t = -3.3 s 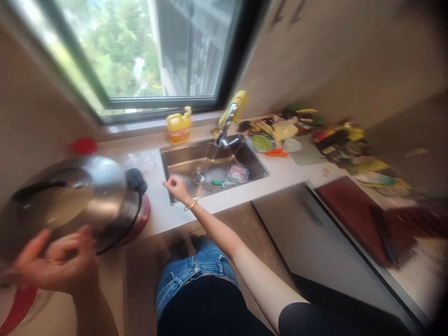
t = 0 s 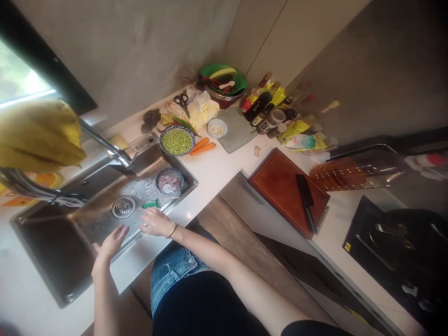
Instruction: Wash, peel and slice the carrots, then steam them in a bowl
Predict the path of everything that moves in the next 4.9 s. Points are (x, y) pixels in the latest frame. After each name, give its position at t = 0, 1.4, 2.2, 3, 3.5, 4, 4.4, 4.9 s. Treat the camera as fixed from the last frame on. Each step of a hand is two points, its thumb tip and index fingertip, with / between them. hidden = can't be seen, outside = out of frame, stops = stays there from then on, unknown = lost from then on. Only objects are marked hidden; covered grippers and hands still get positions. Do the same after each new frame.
right hand: (143, 224)/(141, 222) (300, 220)/(298, 212) (255, 165)/(250, 162) unknown

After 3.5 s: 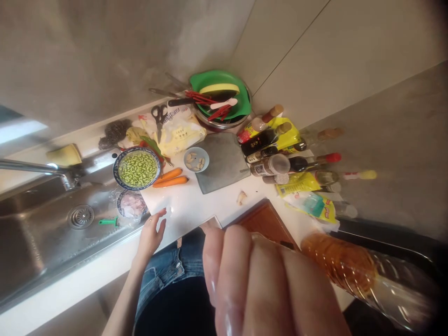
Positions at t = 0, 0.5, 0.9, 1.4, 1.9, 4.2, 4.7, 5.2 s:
small light blue dish: (197, 160) (197, 160) (196, 159) (186, 169) (129, 214) (70, 222) stops
peeled garlic cloves: (196, 161) (196, 161) (195, 161) (186, 171) (133, 213) (76, 221) (78, 220) (79, 218)
left hand: (164, 220)/(166, 213) (165, 219)/(167, 212) (161, 222)/(163, 215) (159, 224)/(160, 215) (119, 237)/(103, 218) (69, 227)/(67, 225) (71, 209)/(81, 206) (65, 233)/(62, 230)

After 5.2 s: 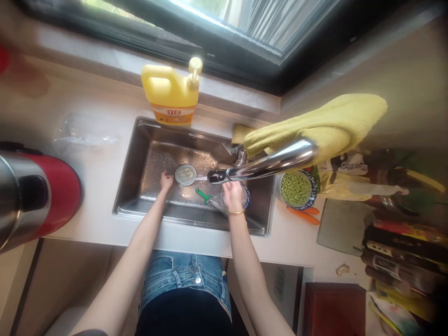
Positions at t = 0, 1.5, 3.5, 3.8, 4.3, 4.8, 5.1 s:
left hand: (172, 178)/(167, 172) (168, 194)/(165, 189) (171, 195)/(171, 192) stops
right hand: (228, 179)/(230, 176) (183, 179)/(182, 177) unknown

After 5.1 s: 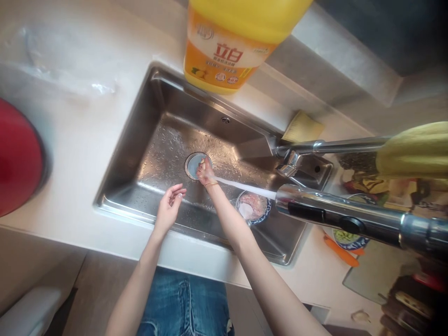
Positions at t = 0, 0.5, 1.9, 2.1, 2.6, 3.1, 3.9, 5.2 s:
small light blue dish: (197, 165) (201, 166) (200, 166) (200, 167) (198, 164) (199, 166) (197, 169) (164, 169)
peeled garlic cloves: (203, 164) hidden (200, 165) (200, 164) (200, 165) (200, 166) (196, 168) (164, 169)
left hand: (181, 193)/(181, 186) (190, 161)/(192, 151) (189, 165)/(191, 148) (189, 164)/(188, 149) (209, 164)/(197, 155) (190, 166)/(180, 153) (180, 169)/(179, 150) (232, 160)/(229, 153)
right hand: (203, 156)/(200, 163) (208, 164)/(207, 170) (204, 166)/(203, 165) (206, 168)/(208, 166) (202, 164)/(204, 158) (279, 194)/(280, 193) (325, 188)/(338, 185) (257, 180)/(260, 171)

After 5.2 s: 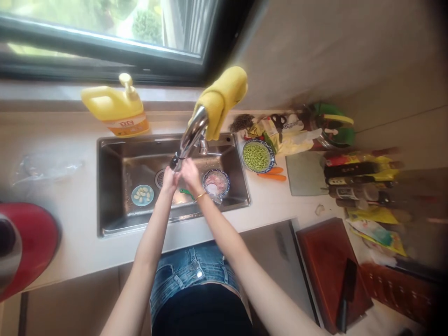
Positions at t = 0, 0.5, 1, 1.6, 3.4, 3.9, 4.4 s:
pair of carrots: (273, 174) (273, 174) (273, 174) (273, 174) (171, 162) (174, 175) (160, 190)
left hand: (174, 164)/(174, 162) (174, 162)/(178, 165) (171, 187)/(155, 175) (178, 203)/(172, 196) (164, 170)/(156, 167) (178, 167)/(175, 163) (166, 190)/(164, 177)
right hand: (181, 167)/(181, 162) (167, 170)/(173, 176) (216, 139)/(216, 142) (244, 196)/(237, 192) (162, 166)/(165, 166) (175, 177)/(176, 176) (206, 154)/(207, 148)

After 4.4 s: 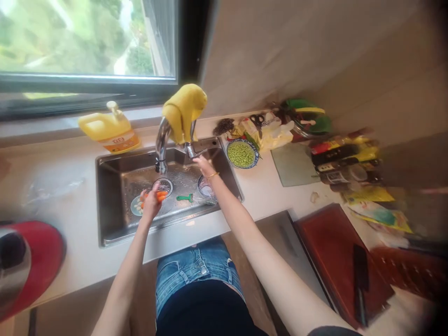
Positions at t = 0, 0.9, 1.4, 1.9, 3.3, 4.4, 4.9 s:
pair of carrots: (155, 197) (301, 219) (336, 248) (345, 245) (345, 251) (332, 234) (330, 234)
black cleaver: (361, 276) (375, 275) (372, 275) (404, 296) (373, 262) (378, 273) (371, 262)
left hand: (160, 196)/(157, 184) (337, 223)/(316, 201) (372, 254)/(345, 231) (361, 264)/(380, 252) (364, 264)/(361, 248) (360, 240)/(355, 228) (355, 239)/(350, 225)
right hand: (192, 158)/(193, 153) (362, 293)/(371, 293) (368, 297)/(369, 295) (403, 314)/(379, 306) (371, 279)/(357, 279) (375, 296)/(361, 295) (365, 281)/(352, 281)

